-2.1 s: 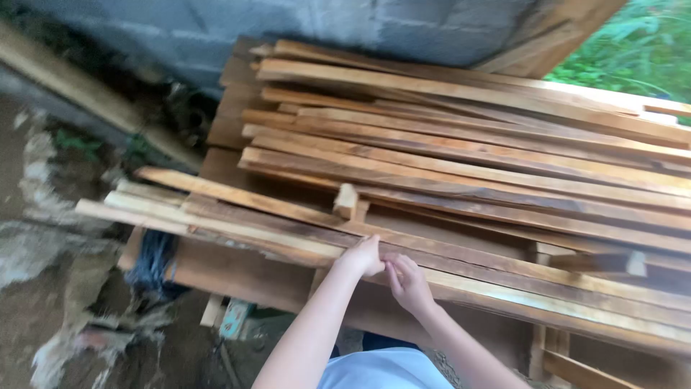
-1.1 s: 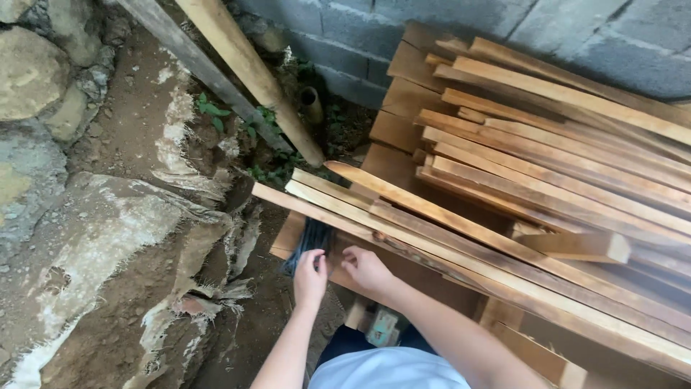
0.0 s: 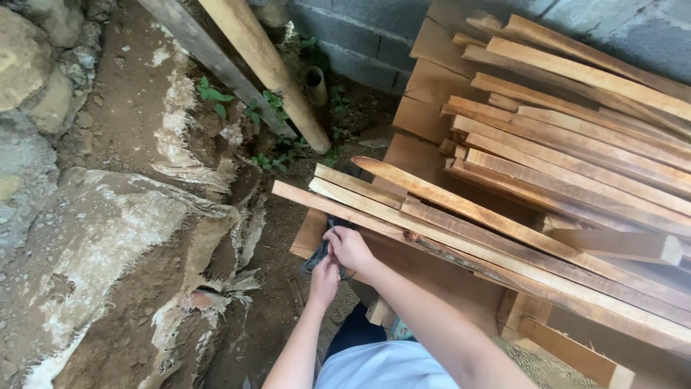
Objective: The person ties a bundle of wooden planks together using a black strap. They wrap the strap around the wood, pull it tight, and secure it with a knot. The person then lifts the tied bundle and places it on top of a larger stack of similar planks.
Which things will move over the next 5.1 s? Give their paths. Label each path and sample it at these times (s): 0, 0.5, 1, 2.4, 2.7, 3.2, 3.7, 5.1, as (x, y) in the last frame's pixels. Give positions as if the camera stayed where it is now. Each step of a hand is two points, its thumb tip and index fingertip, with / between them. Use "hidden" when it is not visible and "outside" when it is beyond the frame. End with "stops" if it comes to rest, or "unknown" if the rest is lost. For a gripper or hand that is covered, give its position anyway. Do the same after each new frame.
black strap: hidden (442, 213) (499, 206) (485, 227) (498, 201) (494, 254) (513, 294) (428, 221)
left hand: (335, 266)/(344, 267) (390, 272)/(397, 270) (440, 260)/(438, 256) (444, 276)/(449, 267) (444, 255)/(448, 254) (501, 267)/(506, 270) (524, 318)/(524, 316) (414, 243)/(420, 241)
right hand: (328, 236)/(324, 243) (443, 215)/(439, 218) (503, 209)/(497, 204) (475, 204)/(463, 197) (489, 204)/(476, 200) (508, 239)/(493, 235) (494, 269)/(486, 262) (421, 219)/(408, 214)

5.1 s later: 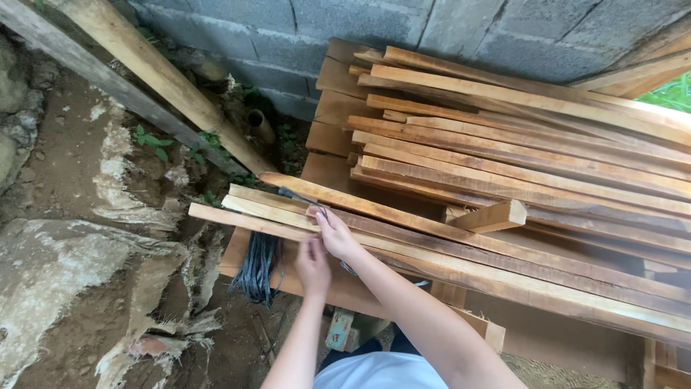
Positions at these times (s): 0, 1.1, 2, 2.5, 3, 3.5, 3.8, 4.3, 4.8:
black strap: (326, 216) (440, 212) (451, 276) (449, 282) (446, 282) (436, 270) (443, 270) (453, 275) (450, 283)
left hand: (315, 238)/(324, 237) (435, 220)/(447, 228) (362, 276)/(372, 275) (364, 275)/(371, 267) (363, 274)/(372, 268) (363, 268)/(376, 265) (371, 273)/(381, 270) (366, 269)/(376, 262) (376, 273)/(389, 266)
right hand: (316, 214)/(306, 211) (439, 189)/(428, 198) (400, 205)/(393, 202) (388, 211)/(400, 224) (391, 209)/(403, 218) (404, 216)/(409, 222) (409, 216)/(415, 222) (398, 208)/(409, 223) (393, 211)/(408, 217)

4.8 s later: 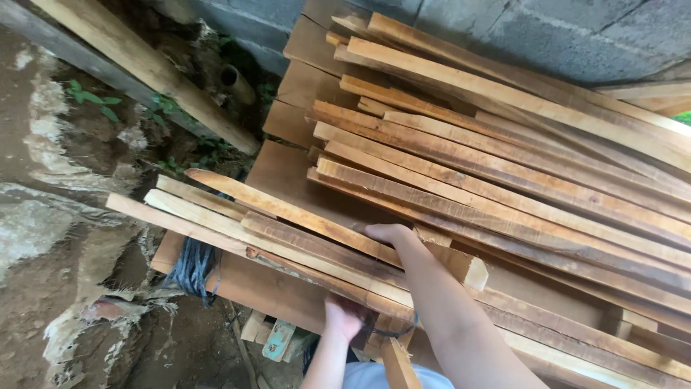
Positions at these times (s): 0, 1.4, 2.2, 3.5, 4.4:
black strap: (415, 318) (375, 324) (368, 260) (412, 243) (373, 287)
left hand: (336, 290)/(353, 283) (334, 294)/(343, 298) (337, 324)/(348, 337) (344, 324)/(348, 336) (354, 314)/(306, 279)
right hand: (358, 232)/(379, 235) (386, 331)/(388, 290) (387, 283)/(383, 274) (428, 218)/(413, 219) (373, 297)/(365, 292)

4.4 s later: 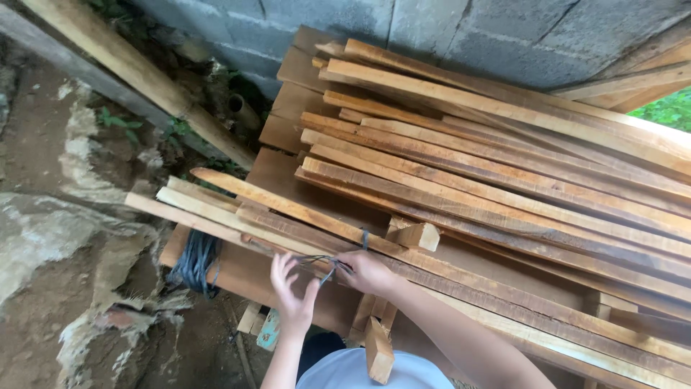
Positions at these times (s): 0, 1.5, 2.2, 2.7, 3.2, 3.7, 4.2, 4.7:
black strap: (339, 264) (324, 225) (361, 218) (353, 231) (352, 251) (356, 247) stops
left hand: (317, 282)/(279, 254) (343, 249)/(352, 251) (336, 275)/(337, 268) (362, 234)/(357, 242) (362, 219)/(356, 228) (350, 228)/(350, 230) (363, 238)/(362, 236) (362, 221)/(362, 220)
right hand: (339, 272)/(332, 268) (326, 229)/(326, 238) (366, 224)/(363, 220) (356, 234)/(354, 239) (354, 240)/(352, 242) (360, 229)/(360, 241) (363, 217)/(364, 227) (372, 210)/(367, 217)

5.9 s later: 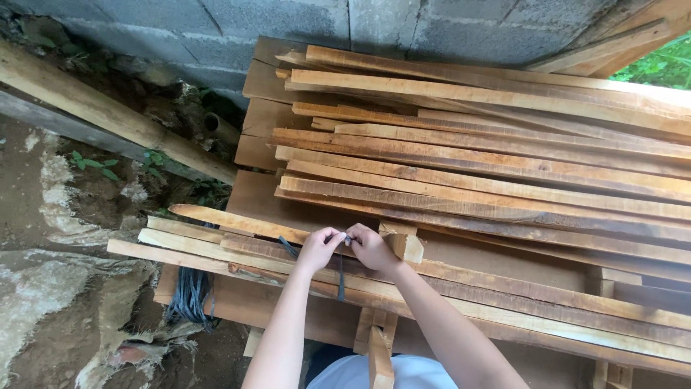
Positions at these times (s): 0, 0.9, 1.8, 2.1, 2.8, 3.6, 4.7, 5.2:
black strap: (341, 268) (341, 262) (347, 252) (343, 256) (344, 263) (344, 270) (348, 267) (349, 260)
left hand: (343, 236)/(343, 239) (344, 236)/(344, 238) (345, 249)/(338, 270) (341, 258)/(337, 278) (333, 283)/(334, 305) (339, 311)/(335, 305) (338, 306)/(337, 323) (345, 252)/(343, 268)
right hand: (352, 244)/(349, 244) (347, 244)/(346, 239) (355, 221)/(349, 235) (352, 221)/(349, 233) (354, 223)/(350, 232) (353, 223)/(349, 233) (355, 219)/(355, 226) (356, 230)/(359, 235)

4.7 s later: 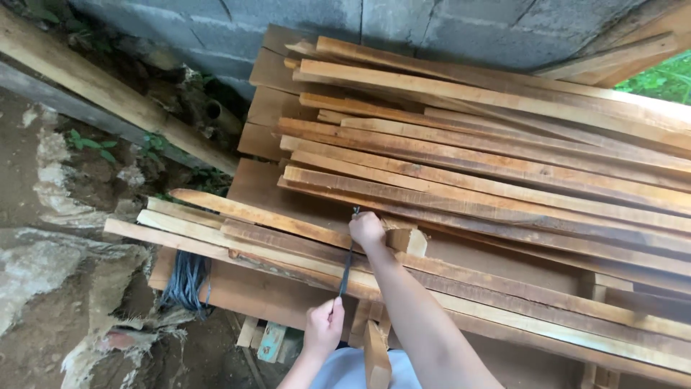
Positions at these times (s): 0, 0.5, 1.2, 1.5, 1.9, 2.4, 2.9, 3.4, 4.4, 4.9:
black strap: (348, 265) (349, 258) (349, 269) (349, 260) (353, 251) (357, 255) (358, 258) (359, 256) stops
left hand: (338, 303)/(337, 320) (346, 249)/(344, 265) (328, 217)/(328, 217) (347, 252)/(345, 270) (352, 261)/(351, 280) (356, 264)/(358, 280) stops
right hand: (355, 218)/(354, 224) (354, 229)/(358, 234) (358, 222)/(359, 229) (353, 217)/(350, 230) (351, 224)/(356, 228) (356, 224)/(351, 230) (362, 239)/(361, 248) (368, 243)/(365, 249) (362, 237)/(360, 236) (361, 218)/(361, 221)

